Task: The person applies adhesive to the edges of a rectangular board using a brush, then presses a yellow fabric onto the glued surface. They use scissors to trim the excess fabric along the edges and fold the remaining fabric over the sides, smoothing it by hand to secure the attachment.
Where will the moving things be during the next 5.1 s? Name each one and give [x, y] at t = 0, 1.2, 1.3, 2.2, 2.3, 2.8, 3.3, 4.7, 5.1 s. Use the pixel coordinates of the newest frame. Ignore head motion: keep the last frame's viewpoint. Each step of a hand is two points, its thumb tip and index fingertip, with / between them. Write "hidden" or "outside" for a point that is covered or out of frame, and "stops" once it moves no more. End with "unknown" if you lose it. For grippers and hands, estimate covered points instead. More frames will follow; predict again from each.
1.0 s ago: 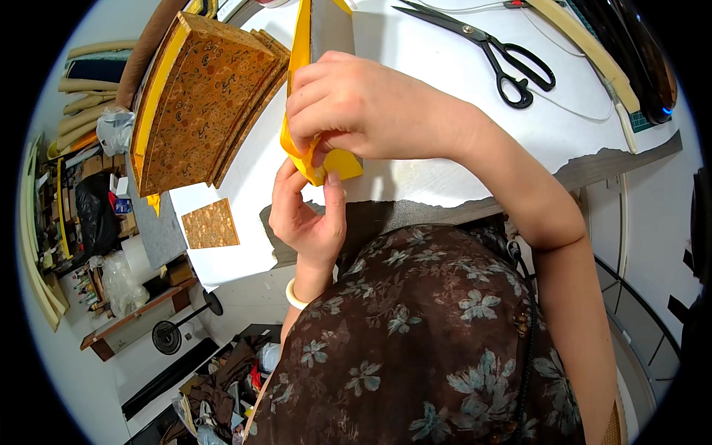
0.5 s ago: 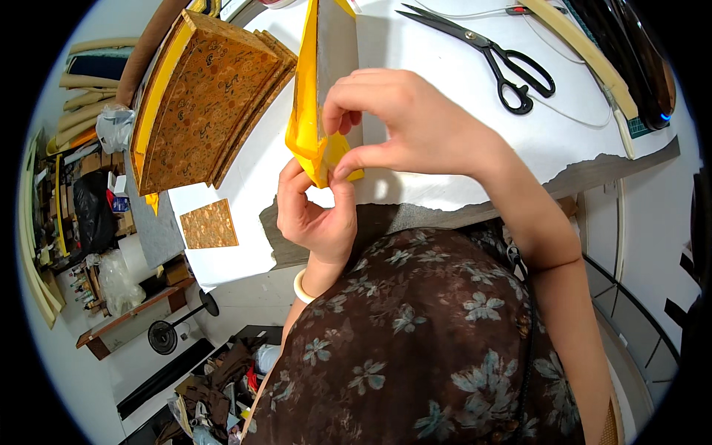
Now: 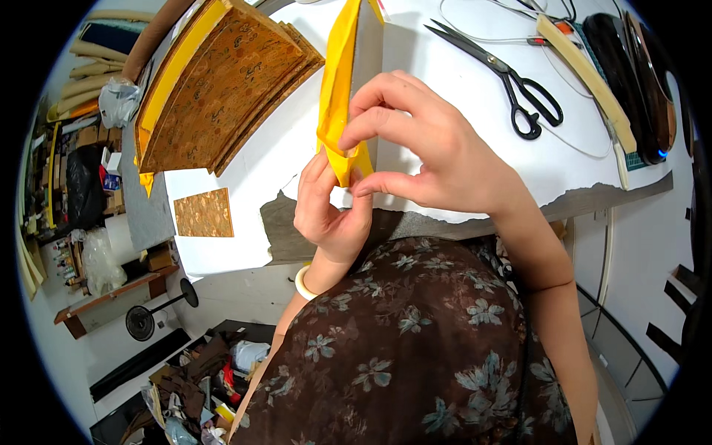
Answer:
left hand: [359, 173]/[338, 147] [363, 170]/[340, 134] [355, 166]/[337, 132] [359, 166]/[337, 132] [362, 167]/[331, 132] [383, 149]/[342, 107] [377, 157]/[334, 108] [375, 146]/[355, 118] [365, 141]/[350, 119]
right hand: [368, 186]/[361, 146] [361, 174]/[369, 169] [363, 175]/[370, 169] [361, 149]/[373, 124] [362, 150]/[374, 122] [366, 150]/[376, 124] [373, 153]/[383, 127] [380, 131]/[394, 101] [376, 126]/[391, 102]

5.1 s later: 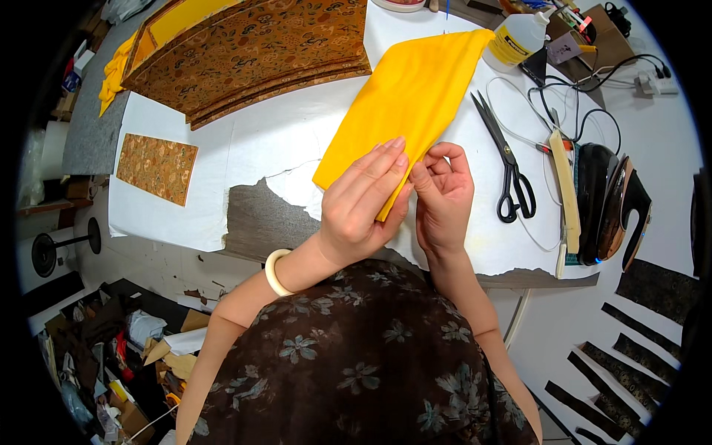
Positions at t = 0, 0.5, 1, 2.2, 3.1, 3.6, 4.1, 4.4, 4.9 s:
board covered in yellow fabric: [405, 111] [402, 113] [411, 103] [414, 106] [413, 104] [415, 93] stops
left hand: [403, 180]/[404, 155] [409, 201]/[388, 138] [413, 191]/[421, 131] [392, 185]/[411, 137] [412, 216]/[424, 134] [403, 211]/[429, 117] [393, 207]/[428, 117] [390, 206]/[428, 116] [419, 215]/[437, 122]
right hand: [410, 168]/[429, 152] [440, 154]/[436, 150] [449, 135]/[427, 129] [413, 150]/[410, 148] [430, 126]/[427, 130] [430, 121]/[432, 122] [440, 108]/[439, 106] [446, 110]/[448, 104] [437, 112]/[447, 105]

